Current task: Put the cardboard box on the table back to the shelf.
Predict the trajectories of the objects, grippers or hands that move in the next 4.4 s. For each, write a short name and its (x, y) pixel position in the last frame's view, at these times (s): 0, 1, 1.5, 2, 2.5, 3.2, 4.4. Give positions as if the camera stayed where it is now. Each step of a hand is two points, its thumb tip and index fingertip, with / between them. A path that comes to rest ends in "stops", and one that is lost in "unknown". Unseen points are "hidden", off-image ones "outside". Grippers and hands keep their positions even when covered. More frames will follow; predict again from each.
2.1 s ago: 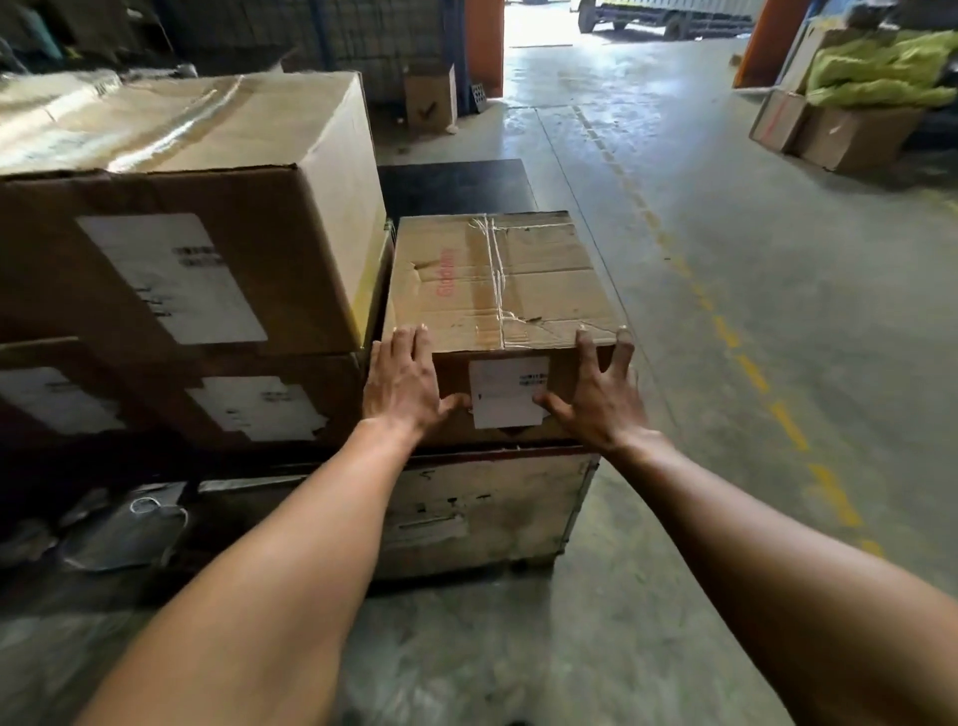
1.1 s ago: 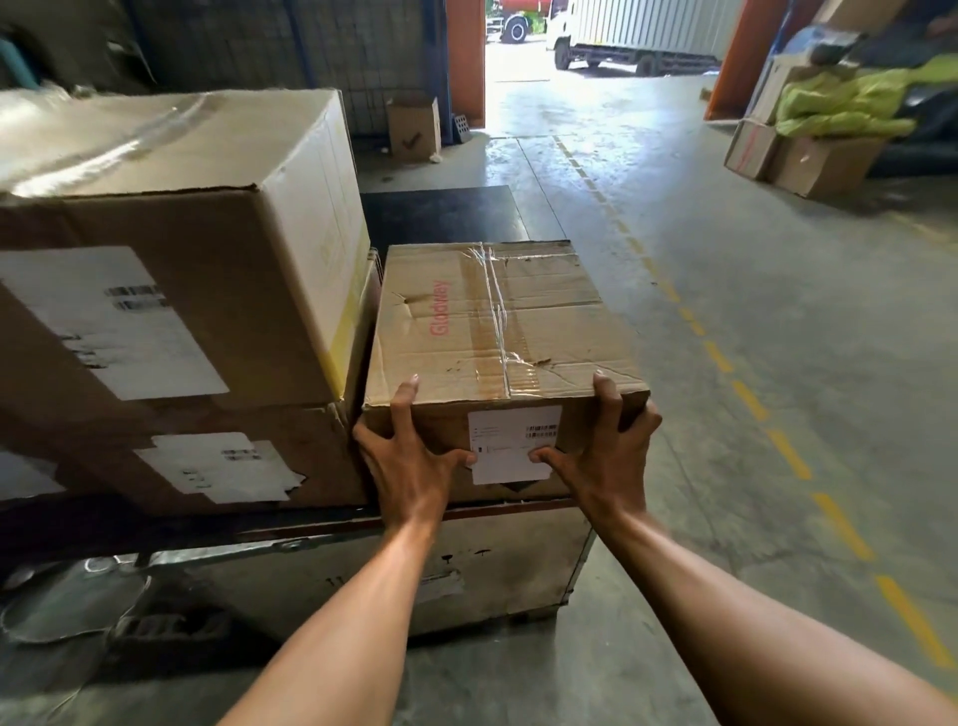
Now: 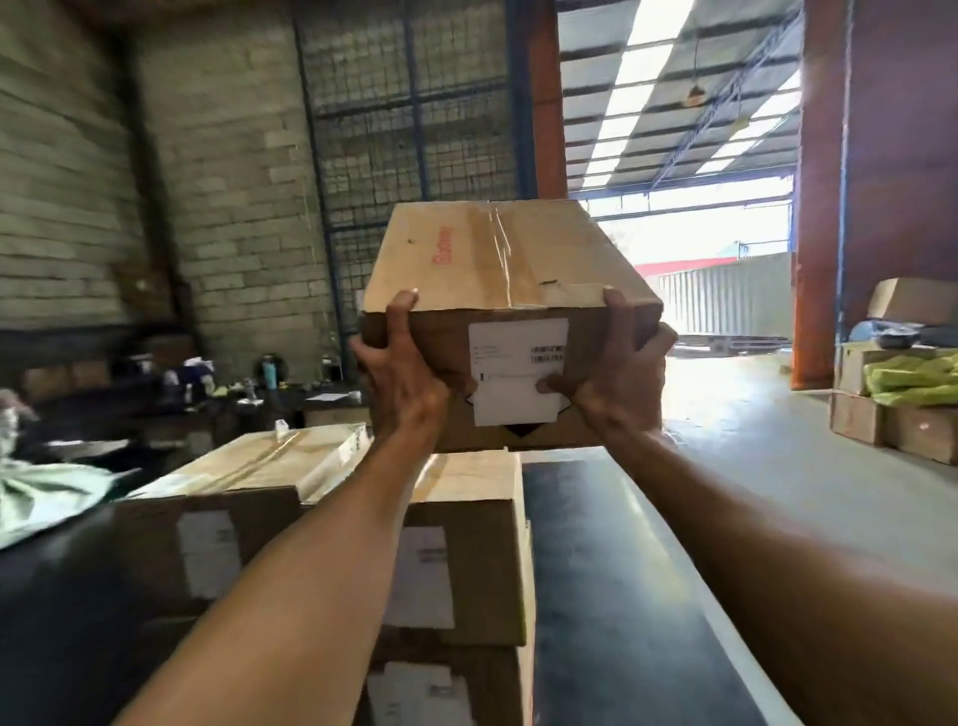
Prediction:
cardboard box with red print and white label: (509, 322) outside hidden hidden hidden hidden hidden
right hand: (547, 382)/(568, 335) outside unknown

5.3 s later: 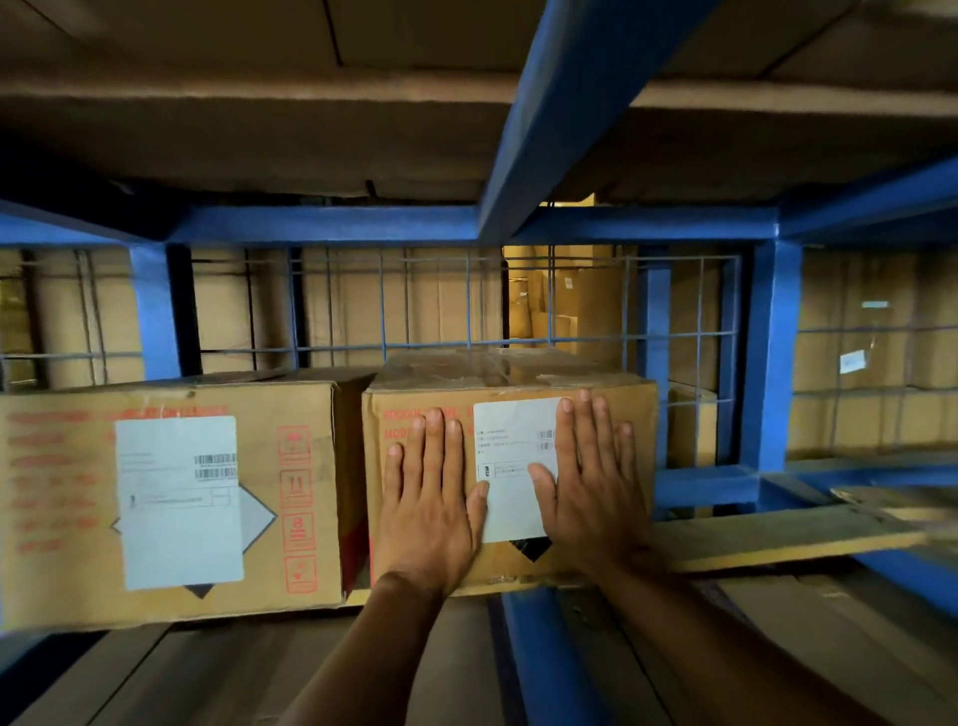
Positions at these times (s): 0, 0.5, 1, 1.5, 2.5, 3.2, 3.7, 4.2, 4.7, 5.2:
cardboard box with red print and white label: (509, 467) (493, 483) stops
left hand: (479, 480)/(444, 421) (746, 504)/(679, 468) unknown
right hand: (538, 463)/(568, 400) (931, 540)/(933, 502) unknown

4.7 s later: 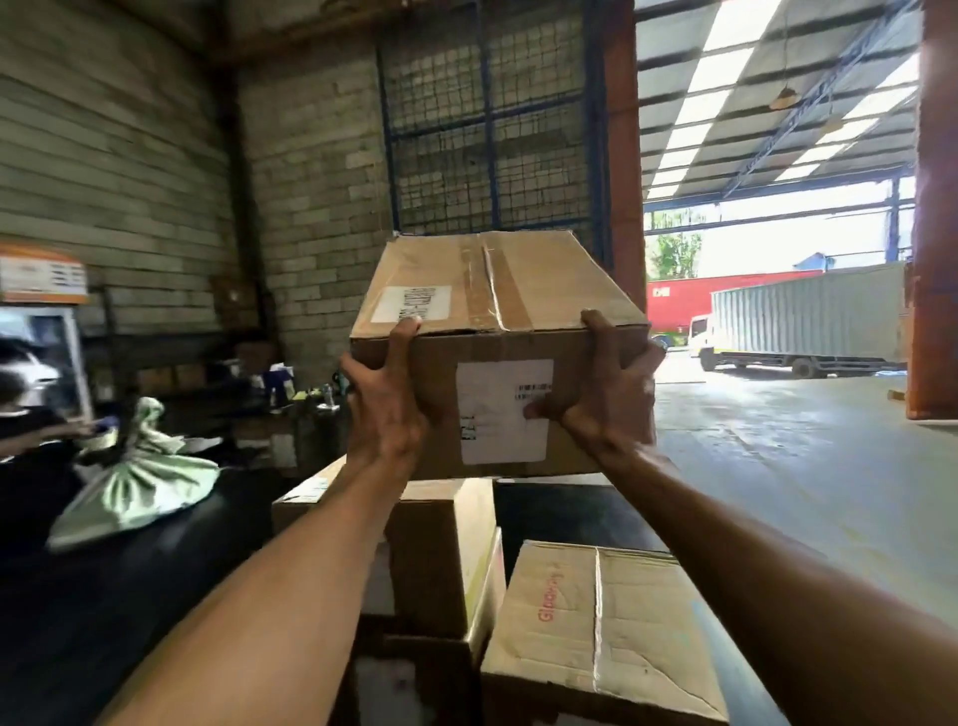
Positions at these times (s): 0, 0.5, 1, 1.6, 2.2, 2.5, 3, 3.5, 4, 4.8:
taped cardboard box with two white labels: (497, 356) (308, 398) outside hidden hidden hidden hidden hidden hidden hidden
left hand: (433, 382)/(404, 312) (252, 484)/(183, 360) unknown
right hand: (525, 394)/(587, 311) (351, 437)/(396, 338) outside/(268, 451) unknown

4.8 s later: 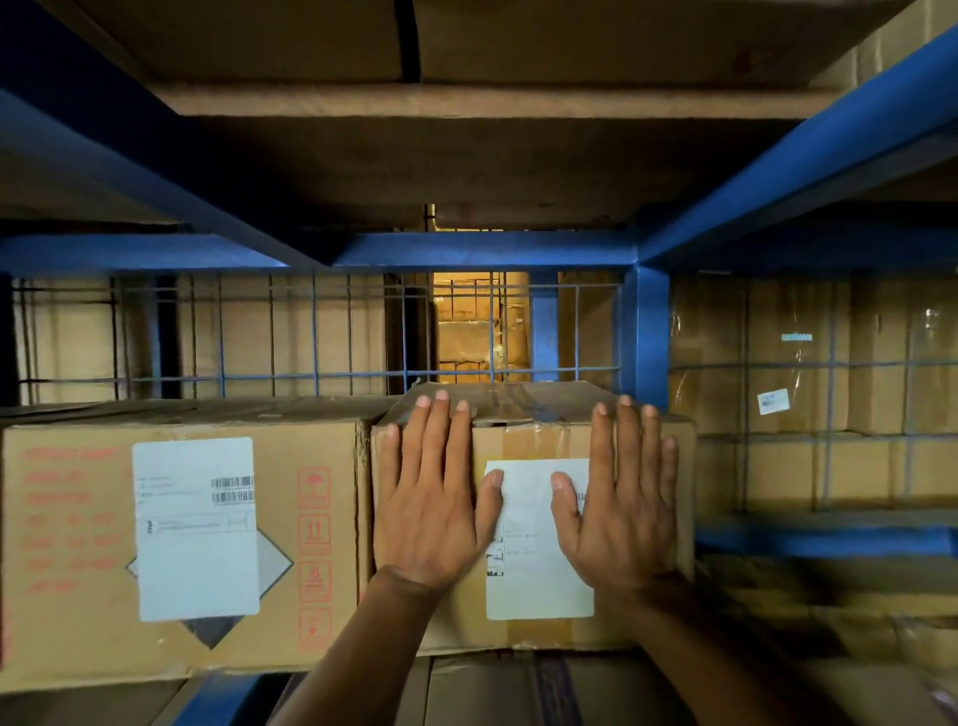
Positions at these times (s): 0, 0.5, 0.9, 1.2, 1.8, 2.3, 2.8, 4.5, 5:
left hand: (490, 467)/(454, 406) (491, 479)/(460, 413) (491, 552)/(464, 455) (504, 544)/(470, 467) (592, 598)/(542, 564) unknown
right hand: (563, 464)/(609, 403) (570, 479)/(603, 423) (580, 533)/(606, 435) (643, 537)/(660, 505) (911, 694)/(943, 669) unknown

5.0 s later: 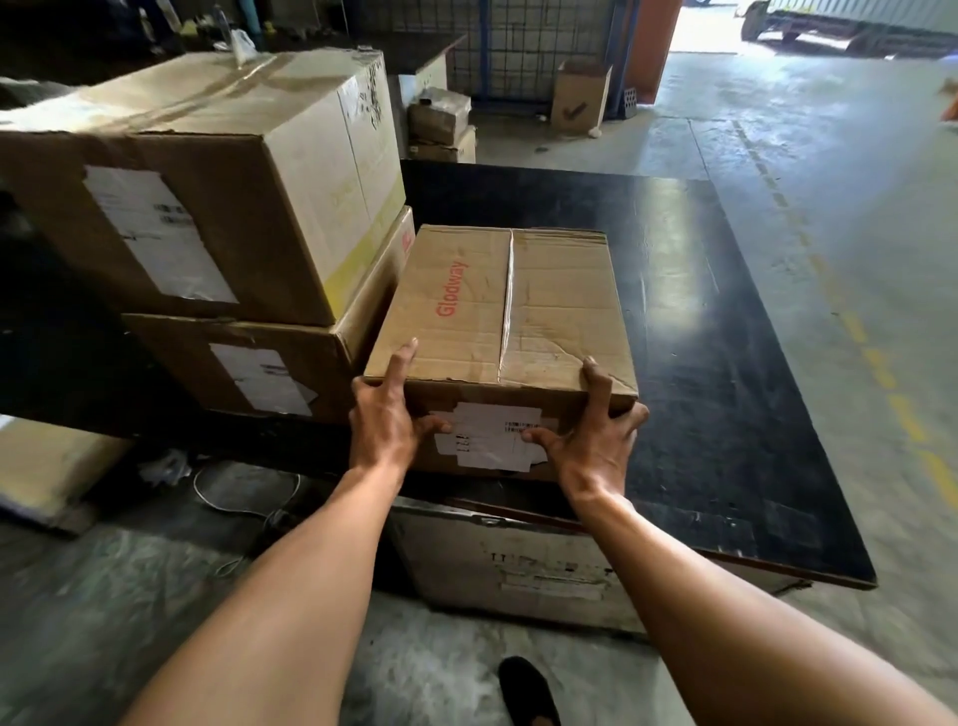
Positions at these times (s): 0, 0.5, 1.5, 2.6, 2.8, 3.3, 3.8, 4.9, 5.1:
Glodway cardboard box with layered labels: (501, 352) (564, 192) hidden hidden hidden hidden hidden hidden hidden
right hand: (528, 433)/(581, 361) (606, 261)/(703, 173) unknown

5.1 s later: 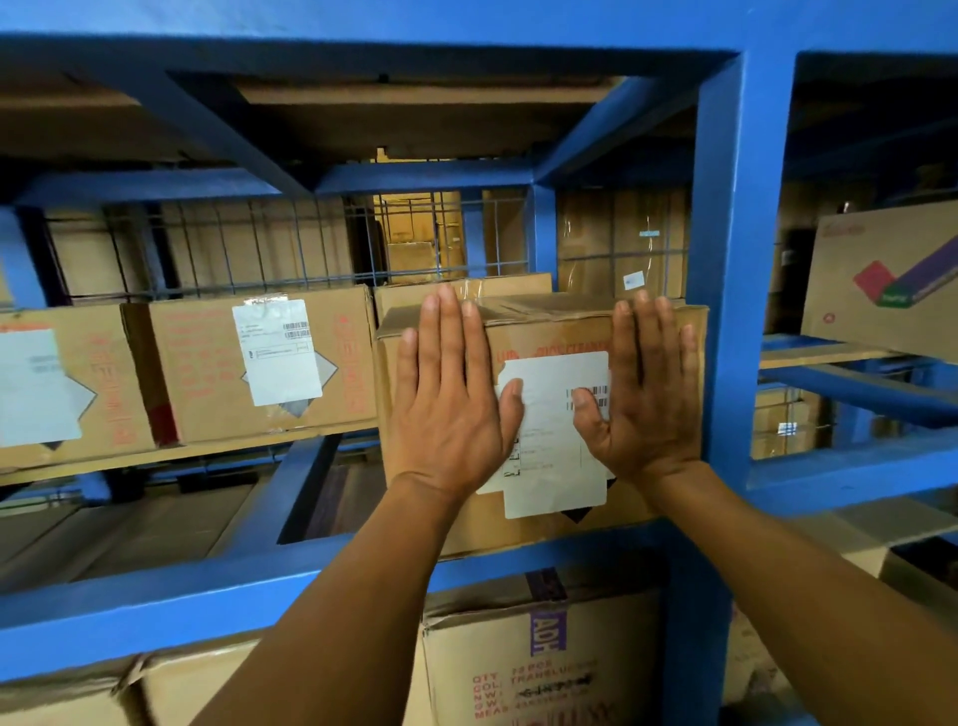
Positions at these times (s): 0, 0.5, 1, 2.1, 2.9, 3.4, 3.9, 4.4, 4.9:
Glodway cardboard box with layered labels: (542, 424) (554, 418) (515, 411) stops
left hand: (512, 369)/(459, 297) (523, 376)/(467, 300) (686, 348)/(640, 276) unknown
right hand: (577, 376)/(624, 302) (586, 393)/(629, 307) (810, 376)/(865, 332) unknown

